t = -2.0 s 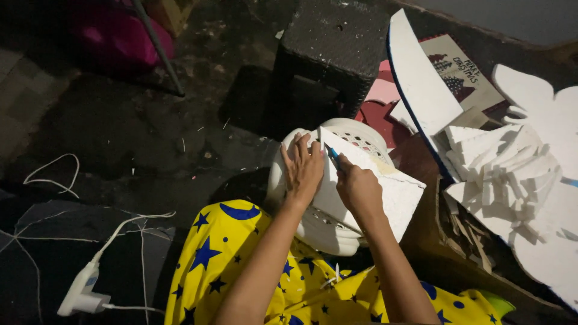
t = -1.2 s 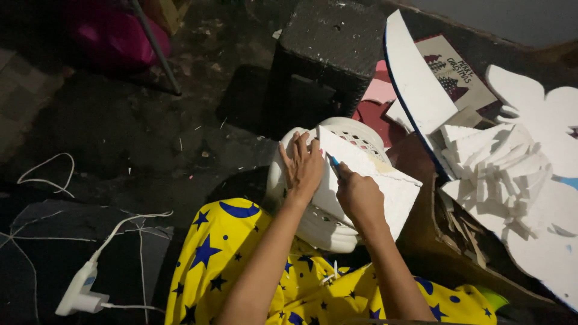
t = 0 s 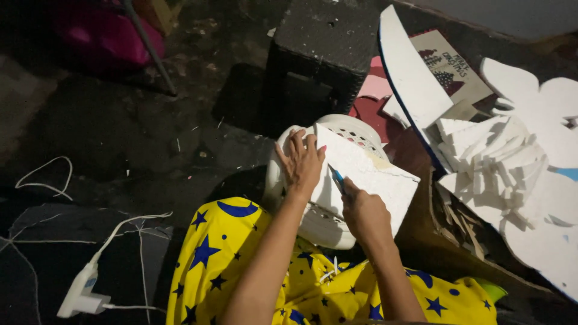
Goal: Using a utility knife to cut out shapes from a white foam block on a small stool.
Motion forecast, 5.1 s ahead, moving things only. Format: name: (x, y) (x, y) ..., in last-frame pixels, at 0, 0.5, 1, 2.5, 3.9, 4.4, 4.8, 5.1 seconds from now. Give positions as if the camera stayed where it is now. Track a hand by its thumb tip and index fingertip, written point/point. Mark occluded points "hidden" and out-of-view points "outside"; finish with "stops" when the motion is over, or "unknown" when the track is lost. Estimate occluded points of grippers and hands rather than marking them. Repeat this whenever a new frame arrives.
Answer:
blue utility knife: (338, 179) (338, 186) (339, 195) (346, 224) (417, 193) (441, 184) (443, 184) (438, 185)
white foam sheet with yellow stain: (364, 176) (364, 176) (364, 176) (364, 176) (362, 182) (378, 182) (385, 180) (383, 181)
left hand: (324, 149)/(313, 143) (324, 147)/(313, 141) (323, 146)/(312, 141) (323, 144)/(314, 130) (321, 145)/(311, 142) (338, 163)/(324, 144) (343, 163)/(343, 155) (345, 169)/(344, 160)
right hand: (346, 199)/(344, 182) (346, 205)/(345, 188) (346, 215)/(345, 196) (355, 251)/(355, 229) (406, 210)/(426, 223) (413, 198)/(424, 203) (411, 194)/(422, 198) (409, 194)/(418, 198)

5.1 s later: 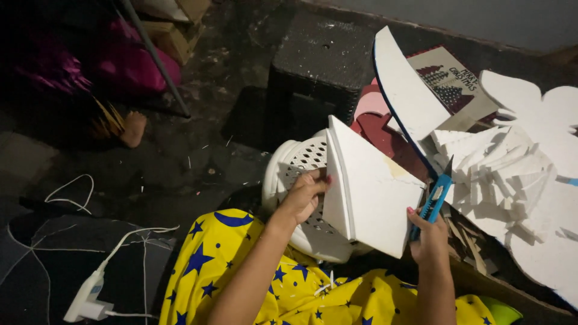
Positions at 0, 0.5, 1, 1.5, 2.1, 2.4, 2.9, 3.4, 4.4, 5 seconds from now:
blue utility knife: (436, 197) (433, 198) (431, 199) (424, 196) (398, 196) (362, 209) (362, 212) (360, 210) (363, 218) (364, 218)
white foam sheet with yellow stain: (375, 192) (372, 195) (374, 196) (369, 201) (354, 206) (352, 199) stops
triangular white foam piece: (336, 194) (334, 196) (339, 198) (329, 196) (330, 172) (323, 174) (323, 176) stops
left hand: (337, 181)/(336, 172) (330, 181)/(331, 180) (334, 188)/(331, 187) (333, 184)/(330, 176) (331, 170)/(322, 163) (330, 179)/(313, 164) (336, 187)/(324, 181) (330, 190)/(325, 184) (334, 190)/(328, 183) (336, 191)/(330, 183)
right hand: (407, 206)/(417, 211) (407, 204)/(417, 209) (404, 205)/(416, 209) (399, 208)/(412, 209) (394, 207)/(394, 209) (361, 225)/(370, 213) (360, 226)/(366, 214) (367, 214)/(365, 208) (373, 227)/(368, 217) (374, 227)/(367, 218)

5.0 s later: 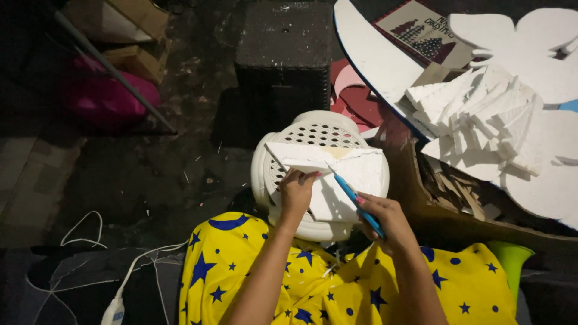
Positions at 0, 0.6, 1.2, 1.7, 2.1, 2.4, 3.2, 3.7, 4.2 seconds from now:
left hand: (321, 175)/(313, 168) (321, 175)/(315, 169) (322, 175)/(316, 170) (323, 176)/(320, 172) (323, 176)/(319, 171) (325, 177)/(317, 172) (321, 176)/(324, 174) (322, 176)/(324, 176) (324, 178)/(326, 179)
right hand: (361, 203)/(356, 195) (361, 202)/(356, 194) (361, 198)/(355, 189) (360, 206)/(355, 196) (358, 202)/(352, 191) (360, 207)/(353, 195) (357, 205)/(350, 194) (351, 201)/(345, 189) (355, 209)/(348, 196)

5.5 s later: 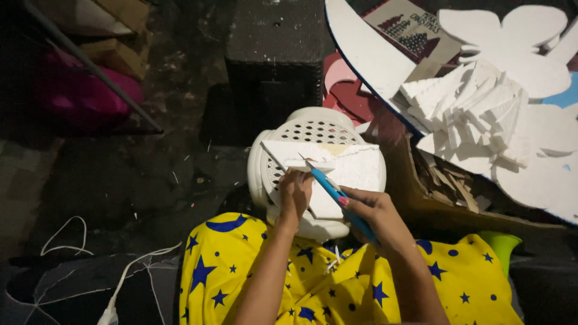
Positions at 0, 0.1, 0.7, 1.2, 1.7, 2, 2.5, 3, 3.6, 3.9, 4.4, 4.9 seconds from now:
blue utility knife: (334, 193) (334, 193) (334, 197) (327, 197) (327, 198) (327, 195) (327, 196) (327, 201) (322, 200) (324, 204) (321, 202) (311, 195)
left hand: (317, 173)/(315, 178) (316, 176)/(314, 180) (313, 170)/(313, 172) (320, 180)/(310, 159) (303, 176)/(301, 169) (306, 176)/(306, 171) (302, 179)/(306, 169) (300, 179)/(303, 166) (297, 180)/(304, 174) (297, 179)/(304, 178) (295, 180)/(300, 174) (294, 178)/(305, 166)
right hand: (346, 203)/(340, 187) (346, 204)/(339, 188) (345, 207)/(338, 190) (338, 207)/(334, 191) (336, 207)/(333, 192) (336, 204)/(331, 189) (338, 205)/(332, 189) (339, 211)/(334, 194) (331, 211)/(325, 196) (334, 215)/(326, 200) (332, 217)/(323, 199) (323, 211)/(316, 193)

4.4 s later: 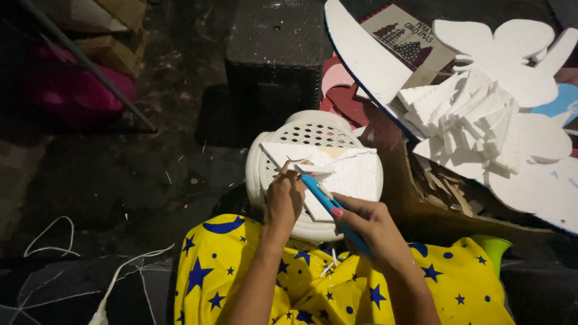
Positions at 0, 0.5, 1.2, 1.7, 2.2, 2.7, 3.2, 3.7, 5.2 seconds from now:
blue utility knife: (326, 200) (317, 194) (360, 166) (382, 159) (388, 159) (384, 159) (379, 157) (376, 151) (359, 174)
triangular white foam piece: (312, 169) (313, 171) (308, 156) (314, 159) (324, 163) (323, 163) (338, 176) (354, 193) (345, 132)
left hand: (299, 180)/(304, 174) (299, 177)/(310, 166) (307, 160)/(301, 155) (313, 164)/(315, 157) (317, 166)/(316, 159) (313, 166)/(315, 160) (332, 178)/(331, 171) (355, 179)/(351, 170) (355, 162)/(341, 140)
right hand: (338, 216)/(328, 198) (330, 209)/(321, 192) (360, 184)/(367, 171) (353, 175)/(368, 156) (373, 172)/(375, 169) (366, 172)/(372, 173) (364, 174)/(366, 170) (358, 167)/(360, 166) (345, 183)/(344, 189)

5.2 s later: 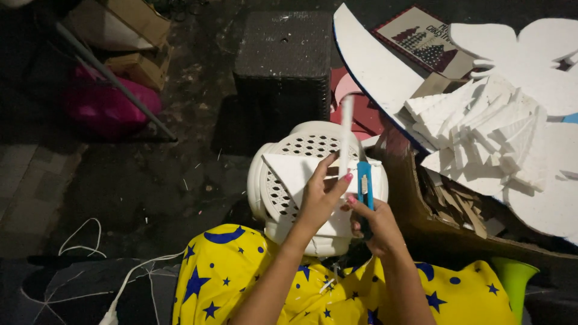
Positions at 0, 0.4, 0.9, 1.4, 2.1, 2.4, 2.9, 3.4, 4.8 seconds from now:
blue utility knife: (365, 187) (392, 181) (384, 181) (380, 185) (369, 188) (366, 189) (372, 188) (354, 195) (353, 197)
triangular white foam piece: (345, 144) (341, 158) (349, 174) (347, 175) (335, 183) (335, 183) (335, 171) (314, 191) (316, 190)
left hand: (355, 177)/(343, 152) (335, 182)/(331, 164) (335, 182)/(345, 173) (334, 167)/(342, 166) (323, 132)/(322, 130) (312, 136)/(320, 138) (324, 195)/(317, 186) (308, 199)/(304, 188) (312, 202)/(312, 190)
right hand: (350, 196)/(350, 202) (385, 189)/(378, 184) (365, 190)/(365, 190) (359, 198)/(362, 198) (349, 205)/(352, 203) (349, 205)/(351, 203) (361, 200)/(365, 192) (362, 207)/(365, 194) (358, 215)/(360, 194)

